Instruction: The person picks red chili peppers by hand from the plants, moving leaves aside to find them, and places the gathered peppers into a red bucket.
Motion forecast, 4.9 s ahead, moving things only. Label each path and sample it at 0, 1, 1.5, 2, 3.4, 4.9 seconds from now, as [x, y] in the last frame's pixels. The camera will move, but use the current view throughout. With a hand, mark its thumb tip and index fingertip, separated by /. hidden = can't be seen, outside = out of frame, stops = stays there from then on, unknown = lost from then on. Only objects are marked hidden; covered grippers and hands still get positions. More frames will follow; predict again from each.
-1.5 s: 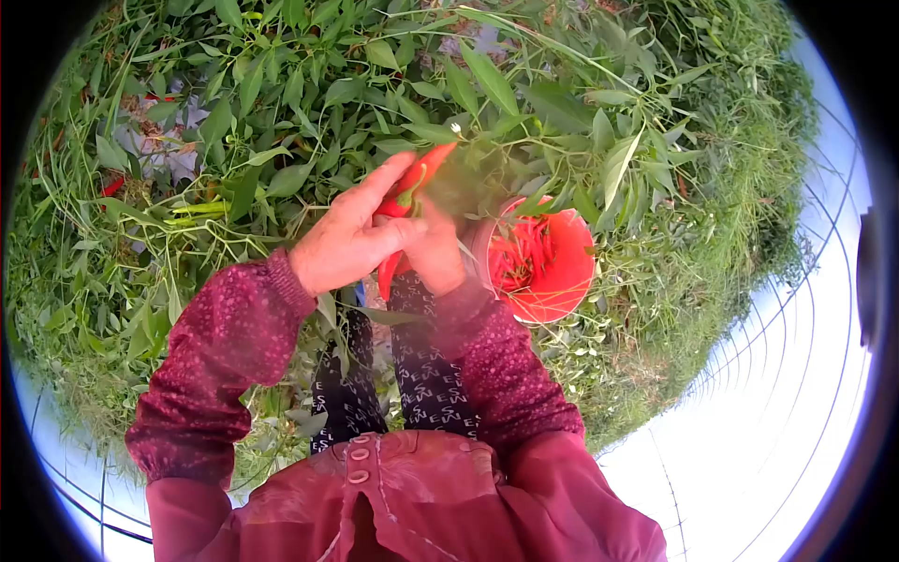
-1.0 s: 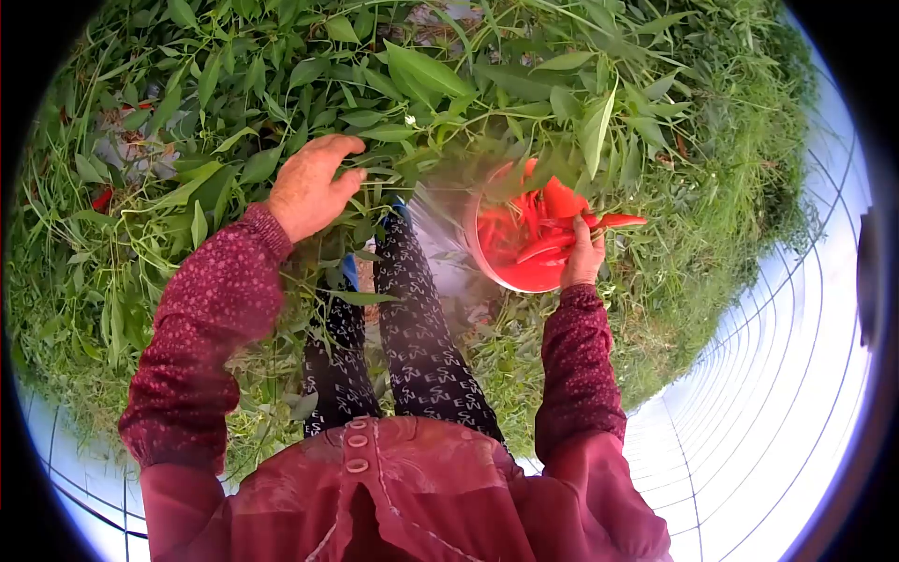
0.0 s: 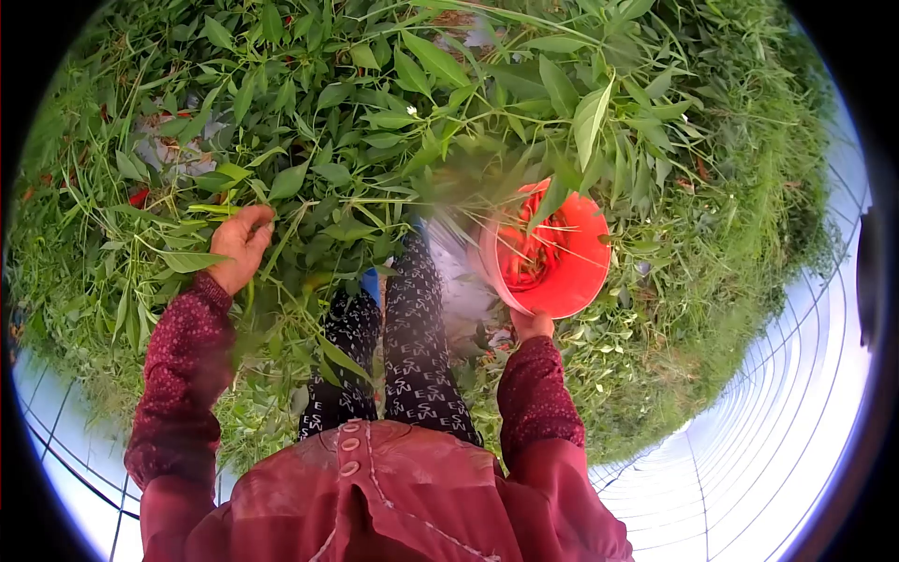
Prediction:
red plastic bucket: [545, 250] [588, 363] [686, 437] hidden outside outside
leafy chili plant branch: hidden hidden hidden hidden [282, 25] [304, 24]
left hand: [265, 227]/[267, 211] [201, 399]/[197, 369] [211, 424]/[211, 409] [217, 430]/[217, 399] [382, 92]/[376, 80] [318, 65]/[315, 60]
right hand: [531, 304]/[529, 295] [599, 429]/[602, 402] [677, 473]/[677, 440] unknown

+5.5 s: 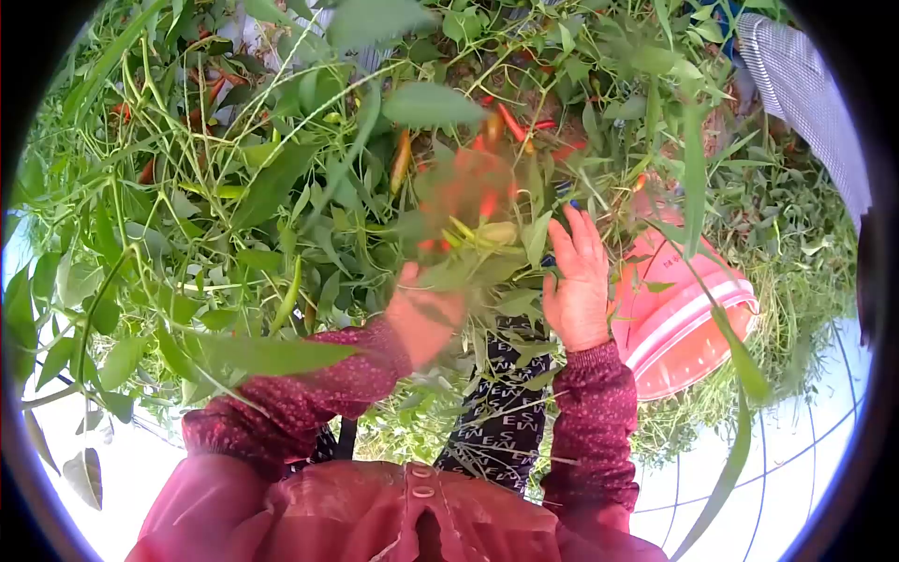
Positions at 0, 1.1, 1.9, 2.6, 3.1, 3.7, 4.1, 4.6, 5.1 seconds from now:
bunch of red chili peppers: hidden hidden hidden hidden hidden [338, 225] [367, 211] hidden hidden
left hand: [429, 286]/[430, 264] [444, 323]/[459, 272] [416, 228]/[449, 218] [394, 255]/[425, 224] [362, 378]/[359, 360] [438, 237]/[455, 221] [438, 247]/[458, 233] [440, 259]/[444, 238] [508, 182]/[485, 173]
right hand: [563, 266]/[559, 229] [476, 256]/[463, 239] [466, 258]/[463, 232] [472, 256]/[464, 235] [458, 253]/[455, 239] [456, 247]/[452, 234] [430, 274]/[450, 245] [458, 246]/[446, 238] [443, 245]/[443, 238]

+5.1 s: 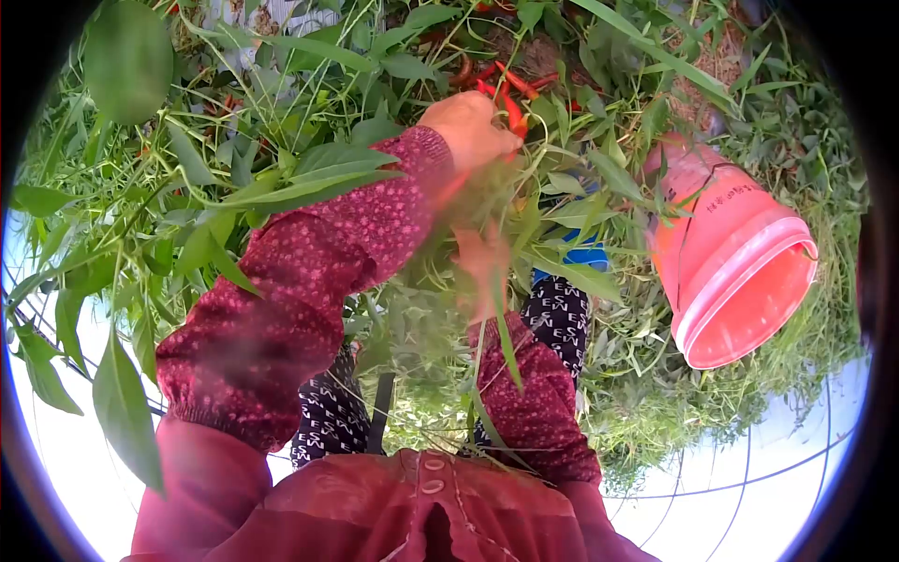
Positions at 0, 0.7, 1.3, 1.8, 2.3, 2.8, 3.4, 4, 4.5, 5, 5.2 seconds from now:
bunch of red chili peppers: hidden hidden [448, 304] [424, 252] [465, 138] [391, 169] [327, 226] hidden hidden hidden hidden
leafy chili plant branch: [514, 214] [504, 203] [487, 198] [494, 206] [495, 213] [488, 210] [478, 206] [501, 200] [495, 216] [494, 225] [479, 224]
left hand: [506, 140]/[483, 136] [462, 135]/[450, 119] [430, 282]/[440, 248] [398, 262]/[394, 231] [446, 184]/[429, 162] [414, 197]/[420, 181] [390, 259]/[390, 221] [740, 344]/[741, 330] [475, 164]/[466, 155] [417, 156]/[411, 152] [384, 178]/[381, 174]
right hand: [459, 218]/[460, 211] [453, 220]/[457, 211] [466, 205]/[464, 203] [448, 226]/[455, 234] [455, 219]/[456, 220] [451, 212]/[451, 212] [430, 225]/[438, 208] [529, 236]/[508, 227] [464, 227]/[463, 220] [476, 227]/[467, 226] [471, 221]/[460, 228]

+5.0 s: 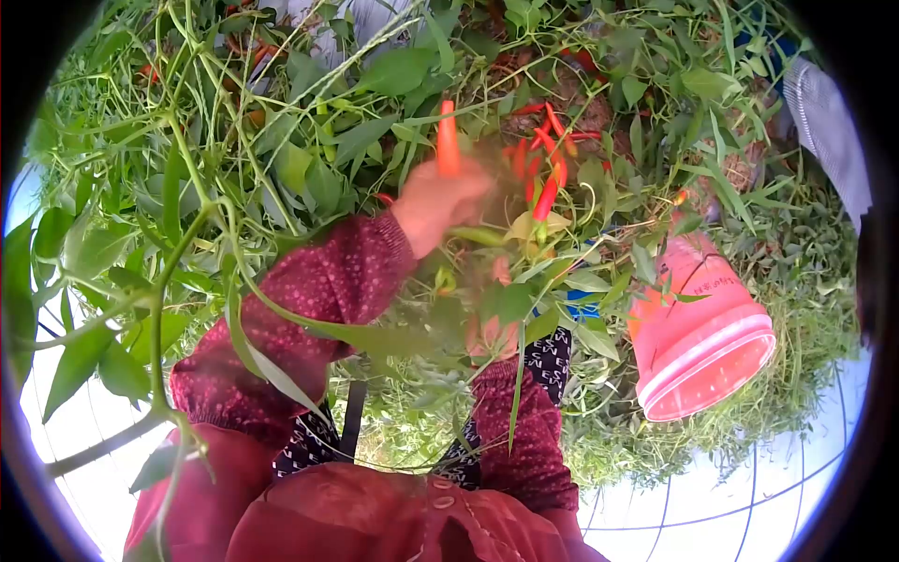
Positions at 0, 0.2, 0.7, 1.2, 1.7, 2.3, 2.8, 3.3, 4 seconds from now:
bunch of red chili peppers: [448, 143] [436, 153] [534, 154] [445, 158] [604, 161] [573, 134] [579, 238] [712, 340] [463, 189]
leafy chili plant branch: [517, 264] [510, 262] [525, 259] [518, 256] [532, 278] [533, 257] [549, 268] [529, 245] [526, 245]
left hand: [482, 182]/[475, 175] [443, 193]/[438, 187] [544, 183]/[542, 181] [471, 191]/[469, 172] [577, 177]/[567, 152] [581, 167]/[572, 137] [588, 290]/[595, 251] [686, 362]/[715, 321] [481, 232]/[481, 206]
right hand: [501, 262]/[487, 257] [505, 258]/[488, 260] [497, 258]/[488, 256] [486, 257]/[479, 253] [494, 275]/[479, 278] [497, 252]/[482, 244] [494, 244]/[486, 234] [505, 249]/[495, 238] [491, 238]/[479, 225]

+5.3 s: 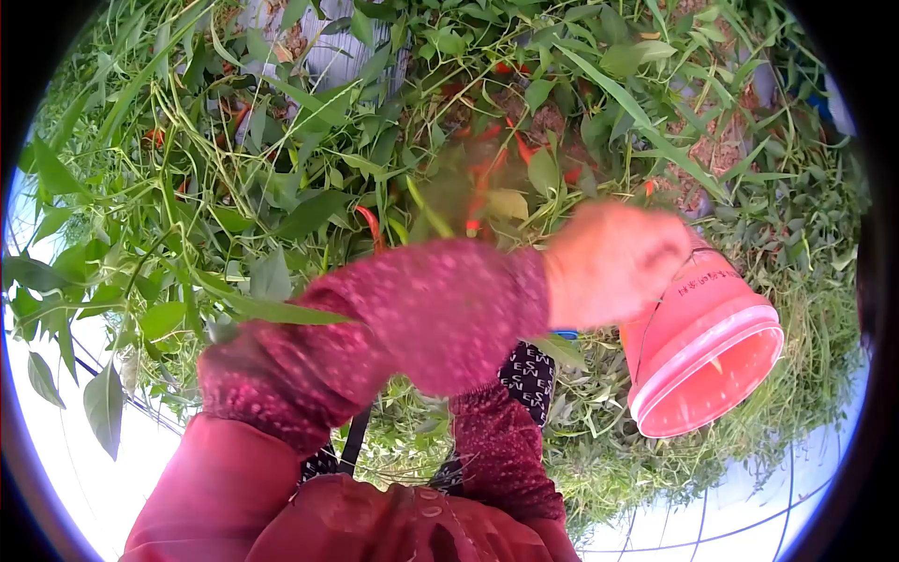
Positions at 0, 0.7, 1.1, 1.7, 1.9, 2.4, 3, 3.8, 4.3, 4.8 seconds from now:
leafy chili plant branch: [492, 225] [514, 320] [503, 323] [501, 323] [506, 320] [502, 306] [479, 299] [494, 294] [512, 308] [499, 285]
left hand: [668, 265]/[671, 263] [429, 297]/[421, 298] [417, 298]/[423, 283] [396, 331]/[394, 330] [414, 271]/[408, 273] [466, 238]/[461, 227] [395, 247]/[392, 246] [414, 197]/[411, 189] [584, 247]/[592, 234] [498, 178]/[487, 164]
right hand: [460, 289]/[458, 277] [486, 370]/[477, 342] [476, 359]/[478, 339] [494, 359]/[498, 327] [492, 350]/[496, 325] [458, 329]/[468, 315] [446, 304]/[453, 295] [467, 322]/[452, 307] [463, 331]/[446, 319] [439, 312]/[441, 305]

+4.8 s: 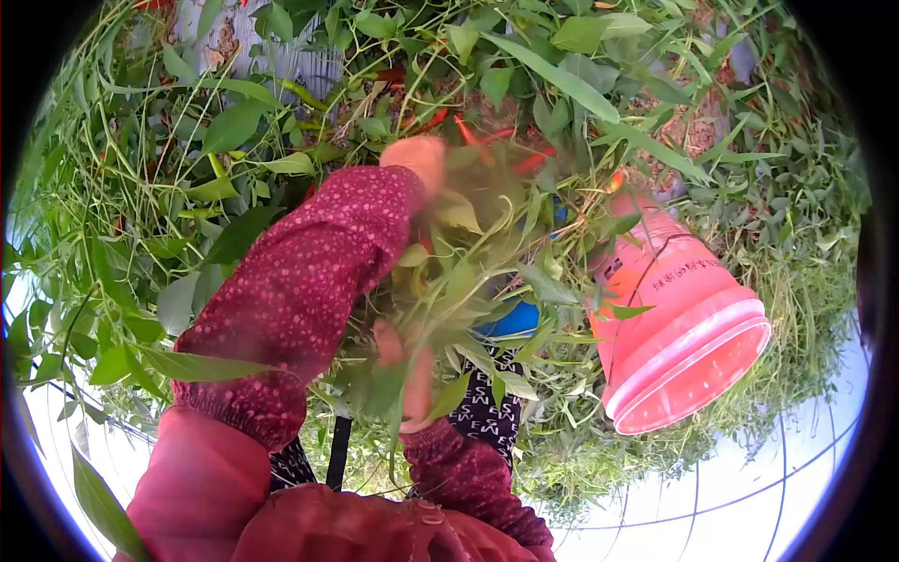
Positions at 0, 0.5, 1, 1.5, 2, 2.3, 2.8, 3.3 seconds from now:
bunch of red chili peppers: hidden hidden hidden hidden hidden [353, 111] [448, 135] [376, 141]
leafy chili plant branch: [447, 292] [460, 289] [456, 292] [446, 289] [442, 283] [430, 287] [427, 284] [425, 291]
left hand: [442, 170]/[431, 155] [489, 150]/[496, 128] [490, 125]/[469, 96] [480, 155]/[489, 145] [471, 164]/[457, 150] [364, 135]/[359, 132] [451, 149]/[438, 142] [394, 157]/[388, 165]
right hand: [382, 328]/[385, 319] [389, 325]/[387, 310] [389, 328]/[391, 305] [377, 314]/[377, 311] [379, 314]/[382, 295] [371, 308]/[376, 296] [372, 301]/[372, 291] [376, 312]/[383, 298]

